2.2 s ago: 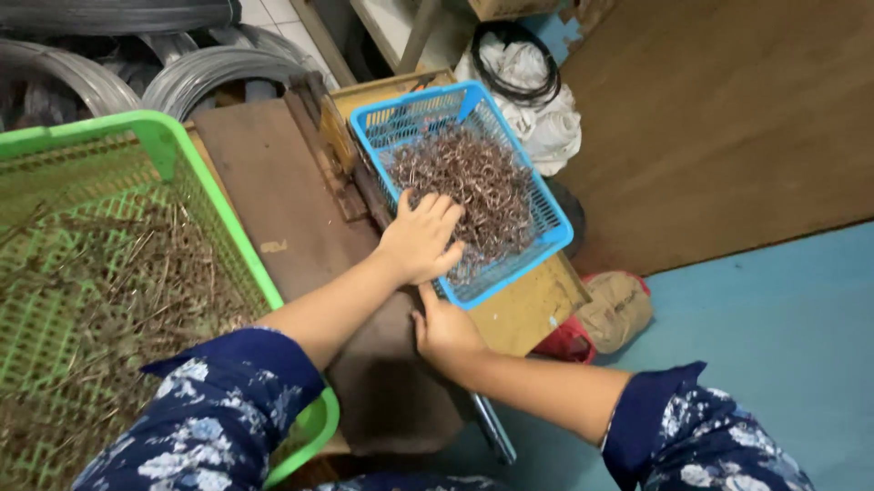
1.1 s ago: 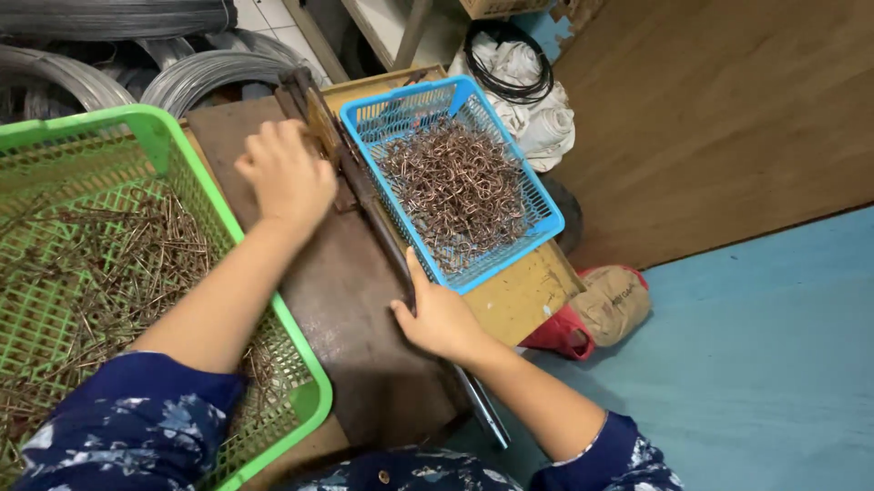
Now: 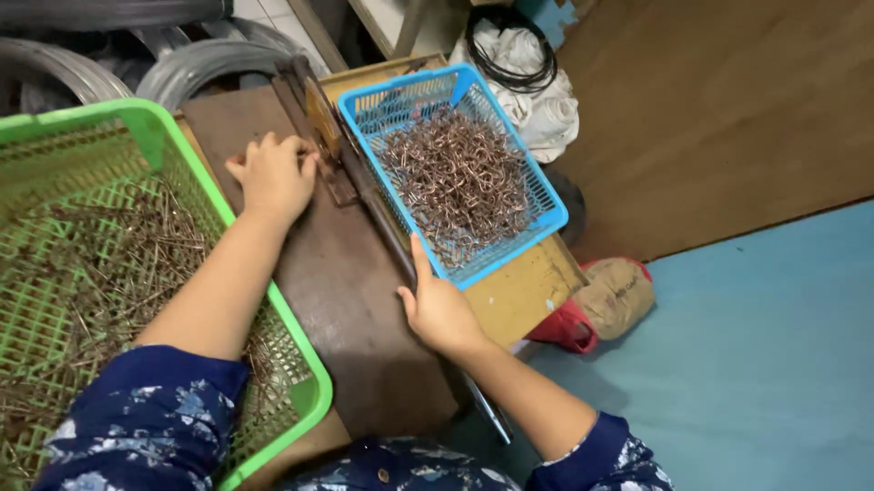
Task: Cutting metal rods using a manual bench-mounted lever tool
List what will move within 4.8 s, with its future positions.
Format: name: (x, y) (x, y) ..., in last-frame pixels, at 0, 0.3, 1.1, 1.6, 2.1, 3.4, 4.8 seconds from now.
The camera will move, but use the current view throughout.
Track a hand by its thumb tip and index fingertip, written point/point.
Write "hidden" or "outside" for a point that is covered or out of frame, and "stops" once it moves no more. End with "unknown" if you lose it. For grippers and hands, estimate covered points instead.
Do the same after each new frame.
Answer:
long steel lever handle: (407, 265) (406, 266) (426, 249) (411, 266) (408, 269) (413, 250) (412, 250)
small bunch of copper-colored rods: (318, 155) (317, 157) (322, 183) hidden hidden hidden hidden
left hand: (312, 160)/(307, 154) (311, 161)/(308, 155) (317, 187)/(310, 192) (285, 109)/(228, 32) (297, 212)/(264, 133) (247, 300)/(200, 246) (144, 244)/(143, 237)
right hand: (402, 293)/(416, 235) (404, 301)/(405, 239) (419, 279)/(414, 209) (409, 296)/(408, 237) (404, 297)/(406, 242) (416, 281)/(413, 227) (414, 282)/(415, 230)

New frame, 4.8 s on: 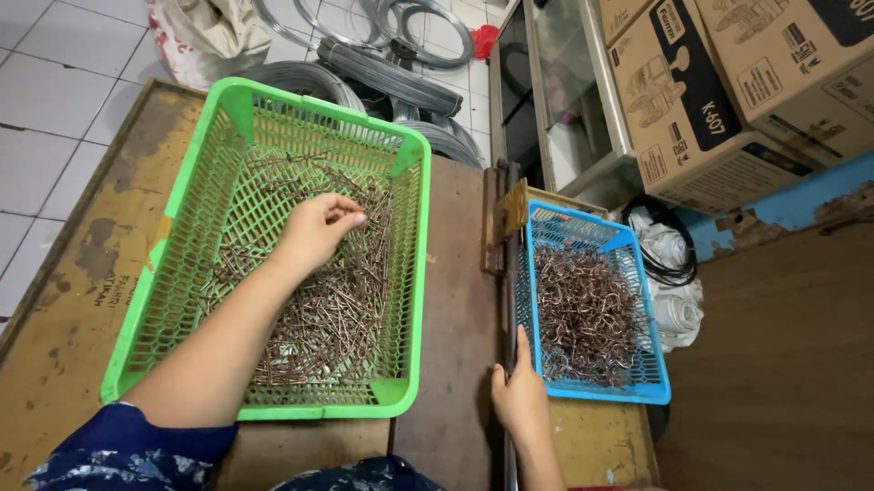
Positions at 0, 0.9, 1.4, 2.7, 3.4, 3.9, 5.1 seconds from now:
long steel lever handle: (512, 341) (514, 341) (510, 340) (542, 342) (543, 342) (541, 343) (528, 343)
small bunch of copper-colored rods: (361, 218) (371, 228) (372, 231) (463, 237) (456, 233) (481, 232) (500, 240)
left hand: (363, 219)/(362, 215) (371, 224)/(376, 221) (366, 233)/(372, 220) (464, 240)/(464, 243) (457, 238)/(461, 231) (470, 235)/(473, 232) (492, 240)/(493, 232)
right hand: (499, 368)/(524, 327) (500, 368)/(524, 326) (498, 369)/(523, 325) (530, 365)/(549, 312) (529, 366)/(548, 318) (528, 371)/(546, 320) (515, 370)/(534, 322)

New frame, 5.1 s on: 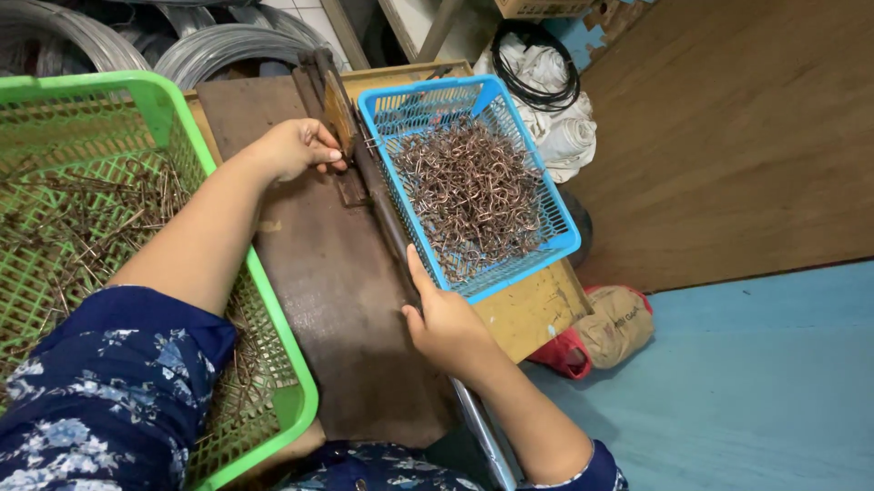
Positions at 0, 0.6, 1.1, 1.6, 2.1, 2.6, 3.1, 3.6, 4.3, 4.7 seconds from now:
small bunch of copper-colored rods: (352, 154) (336, 157) (336, 157) hidden hidden hidden hidden hidden (329, 164) (332, 168)
left hand: (345, 158)/(342, 147) (428, 198)/(431, 186) (463, 242)/(457, 203) (459, 242)/(451, 210) (456, 242)/(457, 207) (453, 242)/(460, 207) (452, 249)/(456, 209) (323, 169)/(295, 125) (323, 162)/(321, 158) (322, 174)/(323, 169)
right hand: (409, 312)/(411, 248) (409, 314)/(410, 257) (388, 323)/(413, 264) (402, 307)/(413, 267) (411, 310)/(418, 273) (412, 309)/(419, 274) (404, 312)/(414, 275) (401, 318)/(404, 262) (401, 318)/(408, 259) (405, 324)/(409, 256)

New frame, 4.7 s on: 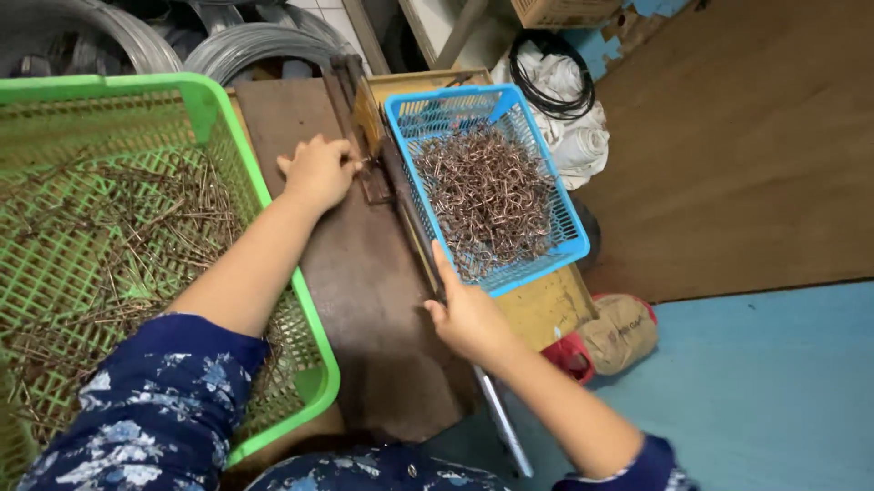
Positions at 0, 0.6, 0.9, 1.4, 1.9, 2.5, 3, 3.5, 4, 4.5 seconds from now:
long steel lever handle: (436, 270) (444, 258) (427, 271) (427, 273) (425, 264) (431, 249) (429, 254) stops
small bunch of copper-colored rods: (365, 161) (354, 200) (377, 151) hidden hidden hidden hidden hidden hidden hidden
small bunch of copper-colored rods: hidden hidden hidden hidden hidden hidden (222, 264) (182, 252) (196, 245) (203, 244)
left hand: (352, 167)/(353, 162) (346, 186)/(340, 189) (381, 143)/(382, 151) (330, 221)/(330, 148) (233, 258)/(192, 209) (231, 244)/(223, 224) (230, 260)/(230, 256) (204, 245)/(209, 240) (199, 245)/(202, 223) (218, 242)/(222, 229)
right hand: (428, 307)/(435, 244) (436, 298)/(443, 224) (423, 307)/(435, 252) (417, 303)/(432, 248) (424, 291)/(426, 232) (429, 281)/(435, 224) (430, 280)/(434, 223) (431, 282)/(434, 225) stops

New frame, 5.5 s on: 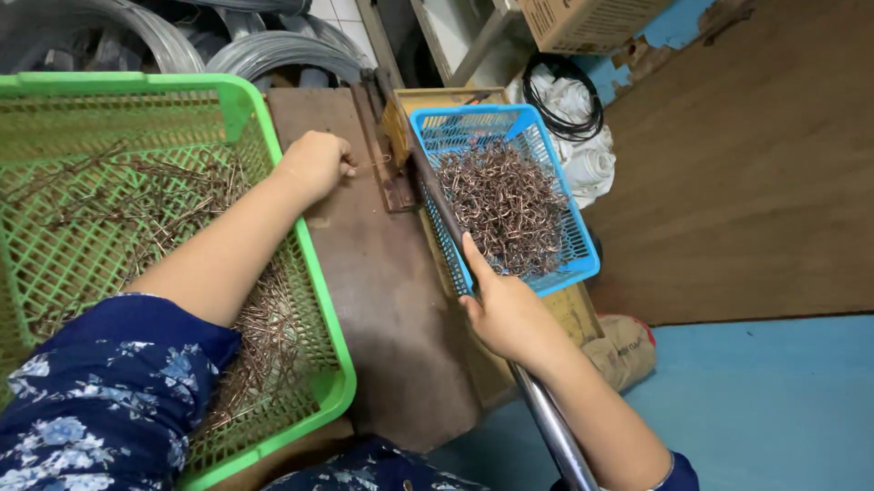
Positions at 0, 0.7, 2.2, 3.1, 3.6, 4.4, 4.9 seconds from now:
long steel lever handle: (467, 266) (469, 262) (444, 280) (449, 284) (448, 279) (448, 280) (442, 276)
small bunch of copper-colored rods: (362, 165) (370, 162) (395, 157) hidden hidden hidden (377, 156)
left hand: (353, 171)/(351, 169) (353, 172)/(350, 170) (483, 226)/(491, 202) (502, 261)/(495, 234) (499, 262)/(492, 235) (452, 207)/(450, 183) (368, 161)/(363, 151)
right hand: (466, 305)/(465, 237) (469, 304)/(469, 238) (446, 308)/(449, 267) (439, 314)/(452, 293) (444, 312)/(455, 302) (442, 310)/(453, 266) (438, 307)/(448, 252)

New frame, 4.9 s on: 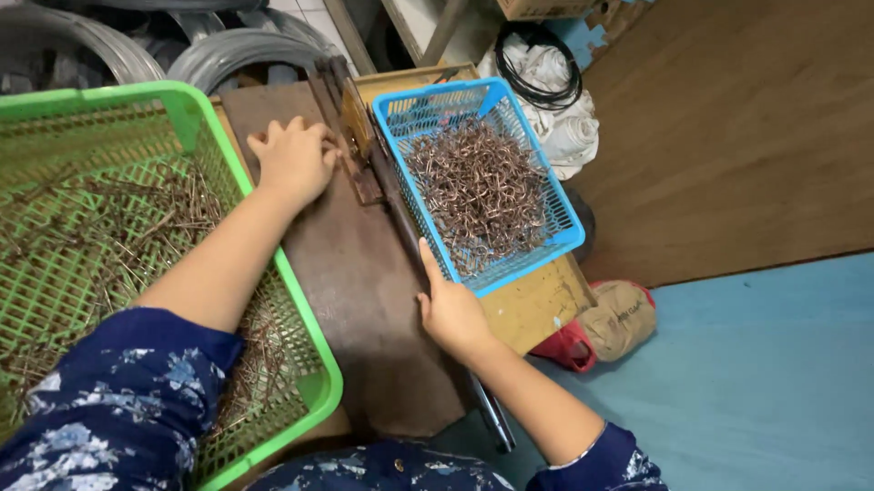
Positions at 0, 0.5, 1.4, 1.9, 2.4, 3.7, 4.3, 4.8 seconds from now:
long steel lever handle: (421, 267) (477, 233) (422, 264) (422, 266) (426, 242) (425, 251) stops
small bunch of copper-colored rods: (341, 150) (361, 167) hidden hidden hidden hidden hidden hidden
small bunch of copper-colored rods: hidden hidden hidden hidden hidden (150, 238) (174, 242) (181, 231)
left hand: (334, 156)/(328, 146) (352, 176)/(346, 176) (334, 126)/(320, 79) (309, 226)/(269, 161) (264, 288)/(198, 230) (136, 226)/(157, 217) (168, 238)/(177, 208) (182, 241)/(177, 232)
right hand: (420, 299)/(424, 241) (461, 247)/(451, 172) (422, 301)/(424, 242) (419, 301)/(426, 241) (430, 282)/(432, 226) stops

